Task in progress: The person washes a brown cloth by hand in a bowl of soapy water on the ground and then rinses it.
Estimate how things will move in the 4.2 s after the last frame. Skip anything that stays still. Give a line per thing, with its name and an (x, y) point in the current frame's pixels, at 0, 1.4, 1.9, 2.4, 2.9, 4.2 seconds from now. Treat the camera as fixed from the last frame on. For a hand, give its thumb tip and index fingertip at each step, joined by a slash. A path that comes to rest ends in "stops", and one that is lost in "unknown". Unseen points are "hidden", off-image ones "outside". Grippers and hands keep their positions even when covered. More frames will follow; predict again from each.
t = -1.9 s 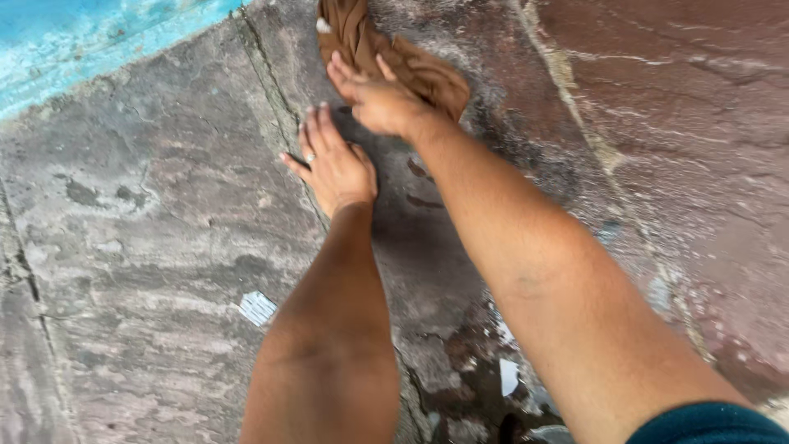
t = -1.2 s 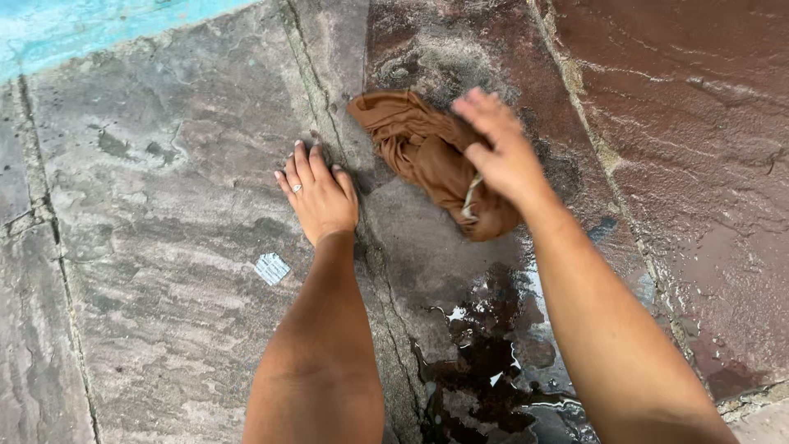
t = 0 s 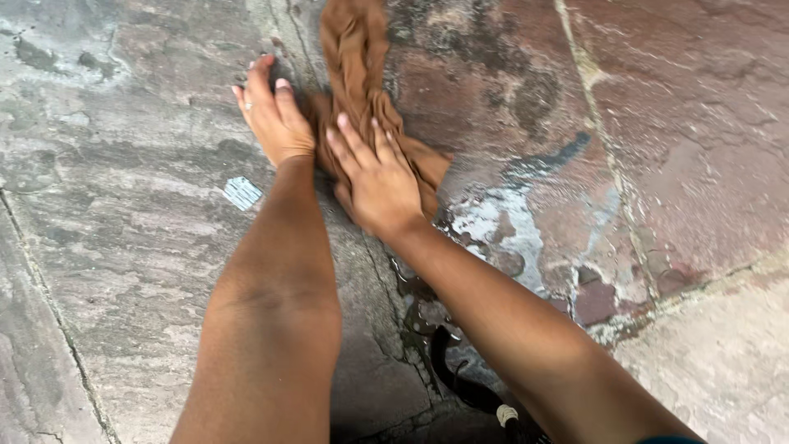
brown cloth: (367, 117) (433, 212) (427, 319) (445, 282) (471, 362) (480, 364)
left hand: (284, 81)/(274, 57) (346, 187)/(349, 169) (346, 202)/(349, 185) (361, 204)/(363, 182) (381, 212)/(385, 191) (603, 232)/(619, 229)
right hand: (340, 189)/(332, 132) (406, 271)/(374, 241) (469, 344)/(416, 315) (423, 338)/(391, 293) (463, 424)/(428, 405) (455, 416)/(439, 376)

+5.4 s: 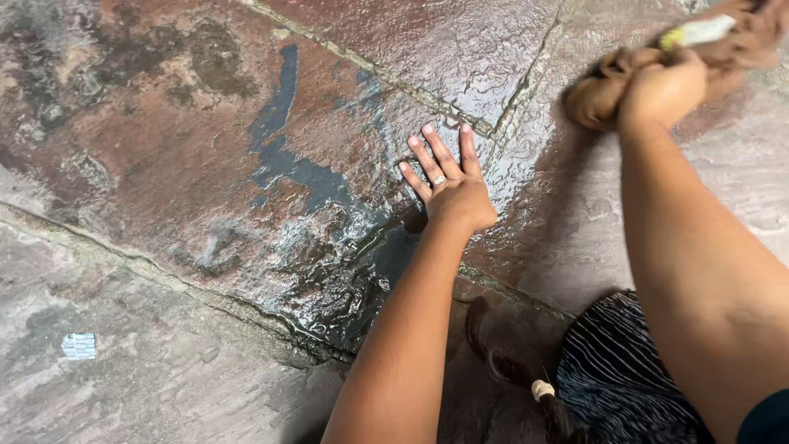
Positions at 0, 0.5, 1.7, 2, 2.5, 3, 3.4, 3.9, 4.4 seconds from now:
brown cloth: (678, 62) (512, 181) hidden hidden hidden hidden hidden hidden outside
left hand: (472, 210)/(457, 124) (490, 268)/(472, 170) unknown
right hand: (663, 60)/(675, 45) (510, 198)/(496, 187) unknown

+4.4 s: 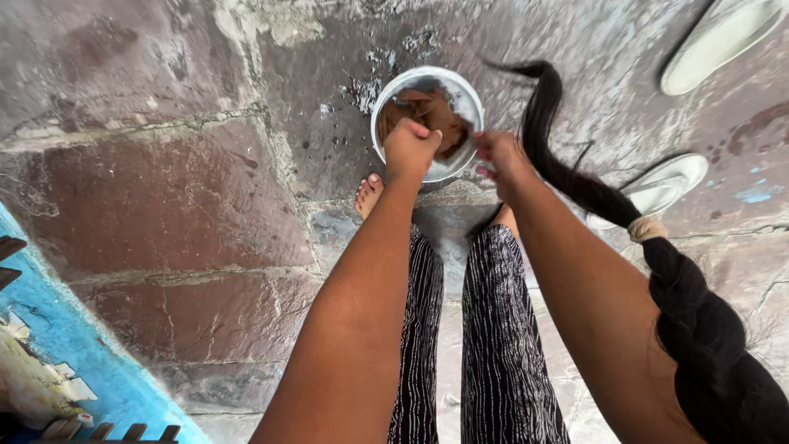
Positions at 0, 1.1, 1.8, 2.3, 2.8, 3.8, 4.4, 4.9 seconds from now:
brown cloth: (425, 120) (434, 121) outside hidden hidden hidden hidden hidden
small white plastic bucket: (427, 125) (431, 126) outside hidden hidden hidden hidden hidden
left hand: (437, 131)/(420, 133) (399, 155)/(401, 156) outside unknown
right hand: (484, 136)/(475, 138) (456, 136)/(458, 149) outside unknown

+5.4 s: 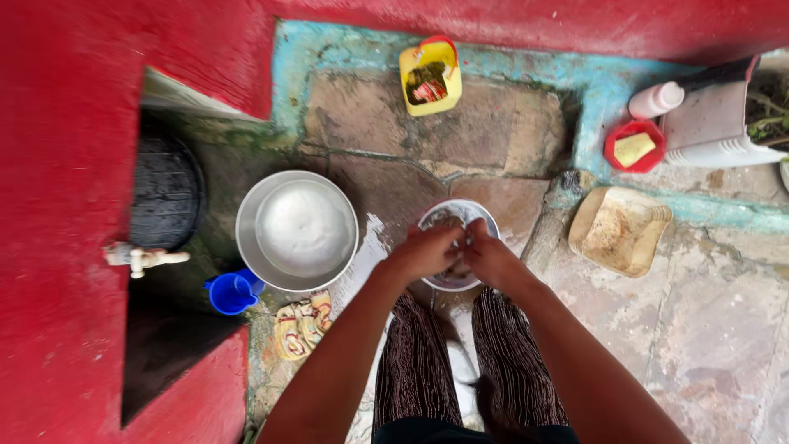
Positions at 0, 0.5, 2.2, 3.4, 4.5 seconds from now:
brown cloth: (454, 253) (458, 170) hidden (455, 198) hidden
small white plastic bucket: (456, 245) (459, 182) (467, 171) (458, 182) (463, 236)
left hand: (460, 255)/(460, 243) (446, 202)/(448, 199) (456, 181)/(454, 177) (439, 210)/(443, 199) (437, 233)/(440, 227)
right hand: (469, 249)/(474, 229) (463, 206)/(463, 189) unknown

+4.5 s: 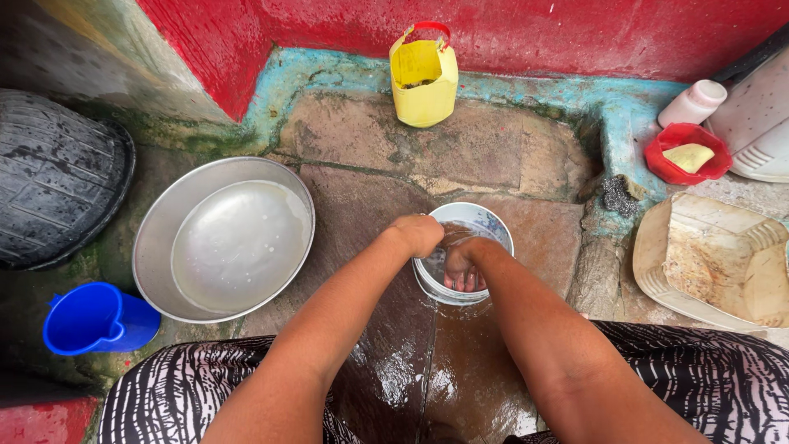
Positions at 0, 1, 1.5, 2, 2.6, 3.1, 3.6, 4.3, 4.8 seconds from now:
brown cloth: hidden hidden (467, 252) (480, 192) (468, 255) (470, 258) (473, 262) (474, 218) (468, 228)
left hand: (422, 245)/(427, 241) (461, 271)/(458, 269) (449, 238)/(460, 237) (462, 244)/(457, 223) (454, 258)/(452, 254) (454, 279)/(450, 277) (462, 256)/(459, 255) (467, 196)/(461, 189) (470, 213)/(469, 186)
right hand: (456, 281)/(452, 286) (460, 288)/(458, 284) (472, 245)/(463, 244) (504, 168)/(496, 159) (474, 281)/(476, 277) (471, 293)/(469, 288) (474, 260)/(480, 257) (478, 205)/(488, 188) (483, 236)/(477, 209)

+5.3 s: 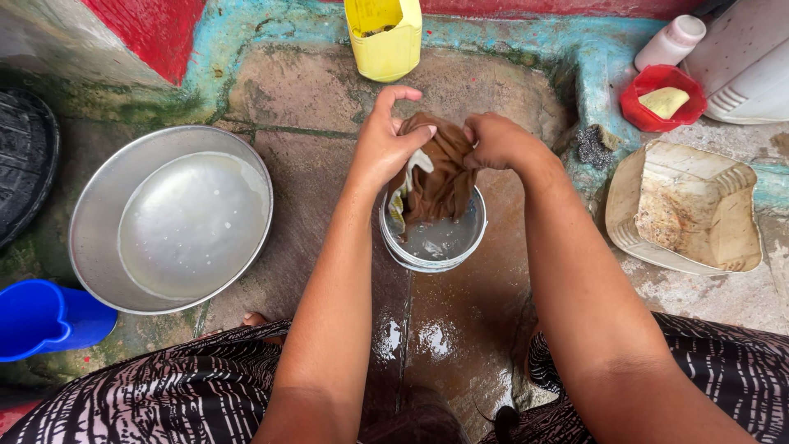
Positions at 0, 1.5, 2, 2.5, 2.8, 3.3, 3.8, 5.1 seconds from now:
brown cloth: (436, 173) (442, 197) (443, 203) (444, 207) (445, 210) (437, 160) hidden (443, 135)
left hand: (429, 131)/(417, 110) (434, 168)/(428, 165) (433, 241)/(432, 237) (430, 240)/(429, 234) (438, 194)/(439, 185) (447, 123)/(433, 86) (428, 225)/(426, 222) (451, 65)/(439, 50)
right hand: (469, 163)/(470, 135) (453, 189)/(451, 179) (443, 253)/(440, 243) (444, 253)/(440, 239) (452, 203)/(445, 197) (466, 133)/(471, 117) (443, 242)/(438, 235) (461, 68)/(460, 61)

